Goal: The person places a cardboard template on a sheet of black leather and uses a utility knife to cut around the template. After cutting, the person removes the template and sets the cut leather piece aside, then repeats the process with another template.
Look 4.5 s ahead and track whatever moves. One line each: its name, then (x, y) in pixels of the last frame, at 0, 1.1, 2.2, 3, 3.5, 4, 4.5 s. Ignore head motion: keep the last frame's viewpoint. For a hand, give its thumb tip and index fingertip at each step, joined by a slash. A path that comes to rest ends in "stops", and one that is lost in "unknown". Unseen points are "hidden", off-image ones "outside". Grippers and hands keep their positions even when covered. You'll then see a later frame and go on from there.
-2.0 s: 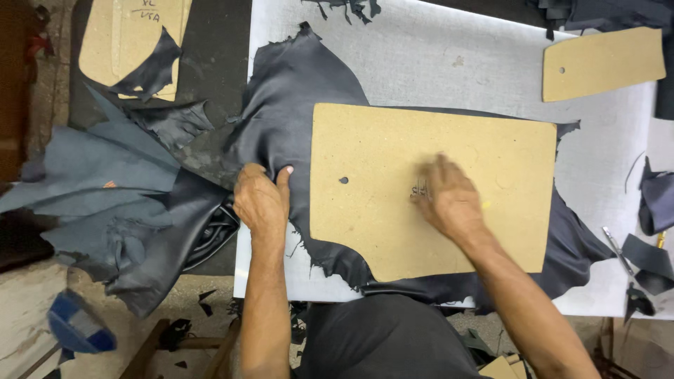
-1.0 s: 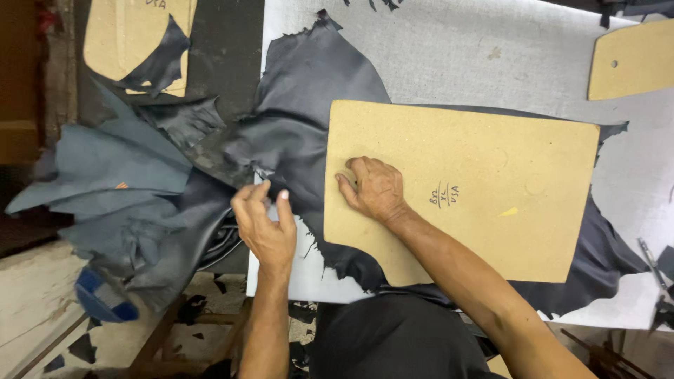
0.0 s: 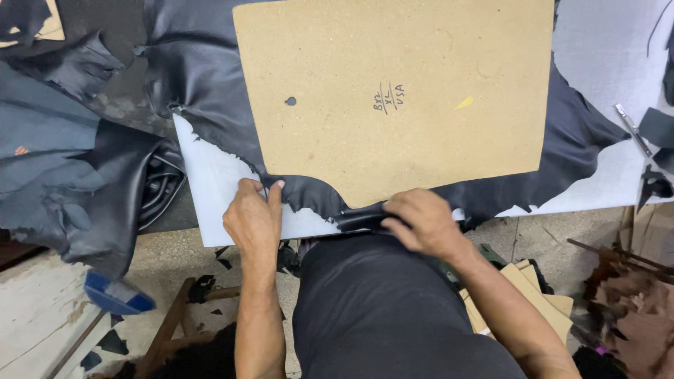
large cardboard template: (398, 93) (404, 94) (373, 104) (389, 117) (383, 115) stops
black leather sheet: (211, 79) (201, 68) (204, 26) stops
left hand: (276, 184)/(263, 191) (272, 186)/(260, 186) (270, 178)/(266, 149) (267, 198)/(242, 172) stops
right hand: (389, 219)/(390, 204) (423, 181)/(420, 172) (486, 167)/(493, 148) (489, 168)/(495, 151) (490, 166)/(495, 149) stops

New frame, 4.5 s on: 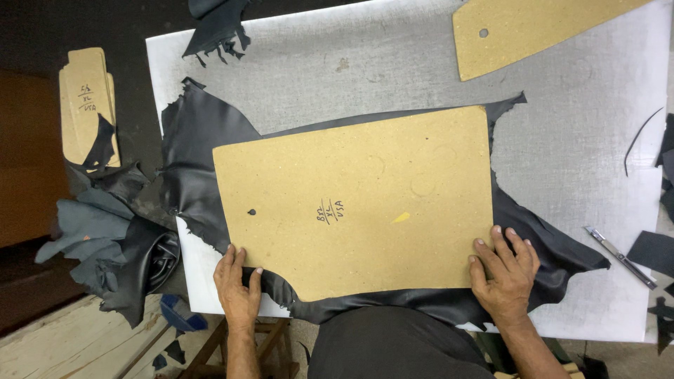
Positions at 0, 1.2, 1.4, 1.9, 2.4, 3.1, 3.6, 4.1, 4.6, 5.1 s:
large cardboard template: (356, 205) (336, 199) (340, 197) (361, 194) (368, 208) (366, 210) (349, 208) (339, 207) (341, 199) (346, 199)
silver utility knife: (620, 257) (620, 257) (620, 257) (649, 237) (297, 145) (283, 133) (544, 105) (500, 115) (506, 248) (508, 274)
left hand: (259, 270)/(241, 250) (261, 261)/(255, 250) (266, 252)/(261, 239) (285, 198)/(255, 169) (313, 194)/(259, 151) (310, 197)/(247, 152) (293, 203)/(232, 159) (473, 255)/(463, 182) (472, 261)/(463, 182) (480, 276)/(479, 208)
right hand: (474, 258)/(478, 242) (465, 255)/(471, 239) (500, 250)/(508, 233) (638, 245)/(644, 234) (321, 149)/(309, 140) (306, 145)/(293, 132) (566, 119)/(549, 106) (496, 120)/(502, 113) (496, 237)/(501, 233) (502, 274)/(506, 267)

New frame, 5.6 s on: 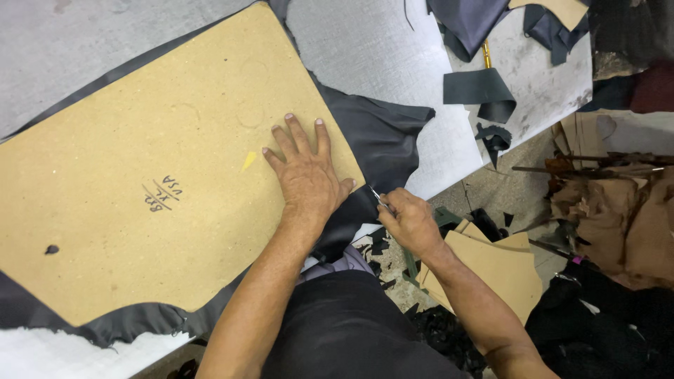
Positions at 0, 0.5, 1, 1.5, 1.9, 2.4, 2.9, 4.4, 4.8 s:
large cardboard template: (177, 177) (184, 173) (191, 165) (197, 164) (187, 166) (171, 176) (169, 169) (190, 171) (194, 168)
silver utility knife: (383, 202) (327, 237) (234, 284) (224, 289) (272, 252) (358, 188) (378, 189) outside (144, 338)
left hand: (354, 184)/(317, 122) (211, 252)/(185, 207) (208, 282)/(182, 217) (193, 266)/(188, 204) (180, 288)/(178, 215) (190, 304)/(167, 225) (187, 293)/(172, 223) (53, 177)/(30, 166) (115, 191)/(95, 145)
right hand: (380, 208)/(386, 204) (341, 241)/(331, 234) (256, 282)/(235, 282) (251, 286)/(224, 286) (243, 292)/(224, 282) (379, 187)/(356, 182) (398, 195)/(383, 184) outside (138, 338)/(136, 325)

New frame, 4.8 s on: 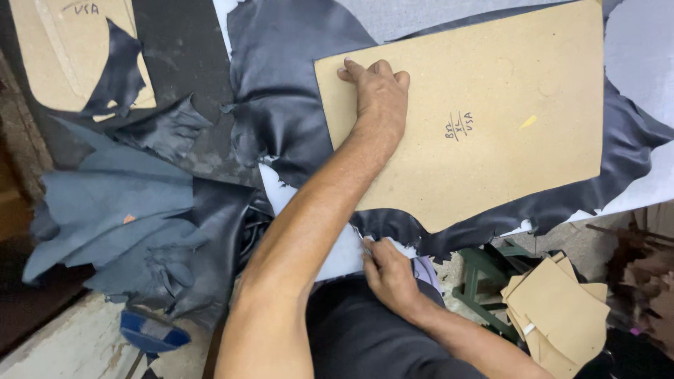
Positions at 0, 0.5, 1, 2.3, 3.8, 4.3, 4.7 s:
large cardboard template: (469, 116) (466, 126) (467, 124) (472, 116) outside outside outside
black leather sheet: (284, 89) (284, 89) (284, 89) (284, 89) (478, 127) (454, 121) (490, 109)
silver utility knife: (365, 243) (368, 210) (397, 206) (553, 154) (595, 141) (637, 158) outside
left hand: (379, 116)/(386, 74) (370, 163)/(381, 132) (366, 172)/(387, 137) (339, 146)/(309, 124) (228, 36)/(251, 3) (378, 208)/(386, 163) (377, 204)/(375, 168)
right hand: (360, 242)/(361, 230) (387, 215)/(373, 206) (413, 218)/(398, 204) (556, 154)/(562, 147) (567, 146)/(589, 146) (607, 148)/(612, 145) outside

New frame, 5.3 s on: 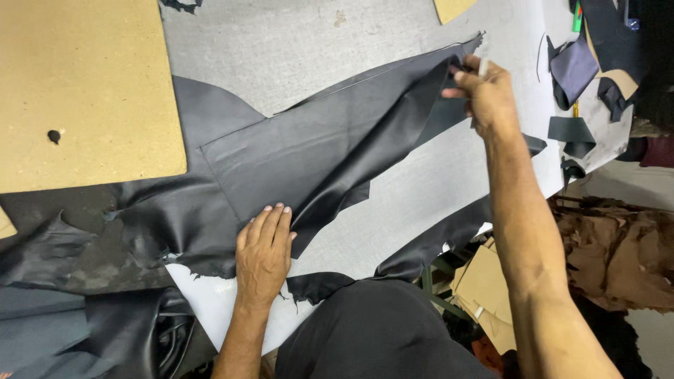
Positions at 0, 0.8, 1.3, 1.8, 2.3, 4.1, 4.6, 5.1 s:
black leather sheet: (337, 153) (331, 122) (328, 121) outside outside outside outside hidden
silver utility knife: (483, 67) (359, 40) (365, 14) outside (324, 87) (479, 175) (483, 120) (483, 113)
L-shaped black leather offcut: (453, 232) (453, 232) (453, 232) (453, 232) (453, 232) (473, 206) (496, 189) (496, 186)
thin black leather strip: hidden hidden hidden (323, 86) (380, 68) (392, 64) stops
left hand: (295, 232)/(288, 209) (347, 204)/(338, 165) (314, 174)/(318, 168) outside (134, 61)/(48, 15) (264, 199)/(259, 181) unknown
right hand: (461, 73)/(465, 55) (361, 55)/(357, 12) (357, 24)/outside outside (327, 100)/(329, 80) (474, 176)/(474, 169) (482, 129)/(491, 110) (482, 120)/(486, 115)

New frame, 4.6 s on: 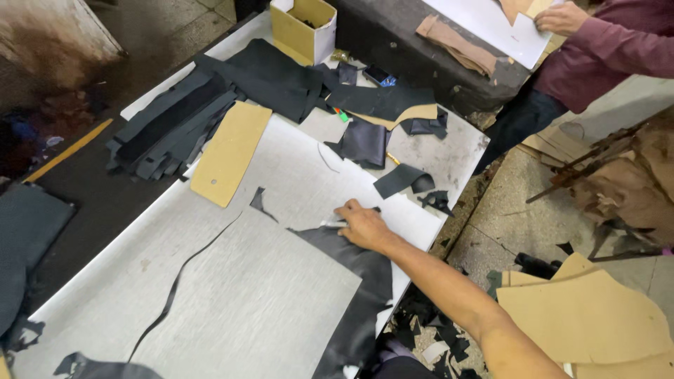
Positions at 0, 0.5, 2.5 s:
silver utility knife: (335, 224) (331, 219) (348, 231)
L-shaped black leather offcut: (366, 279) (364, 271) (328, 260)
right hand: (339, 231)/(335, 213) (333, 225)/(337, 218) (342, 228)/(353, 222)

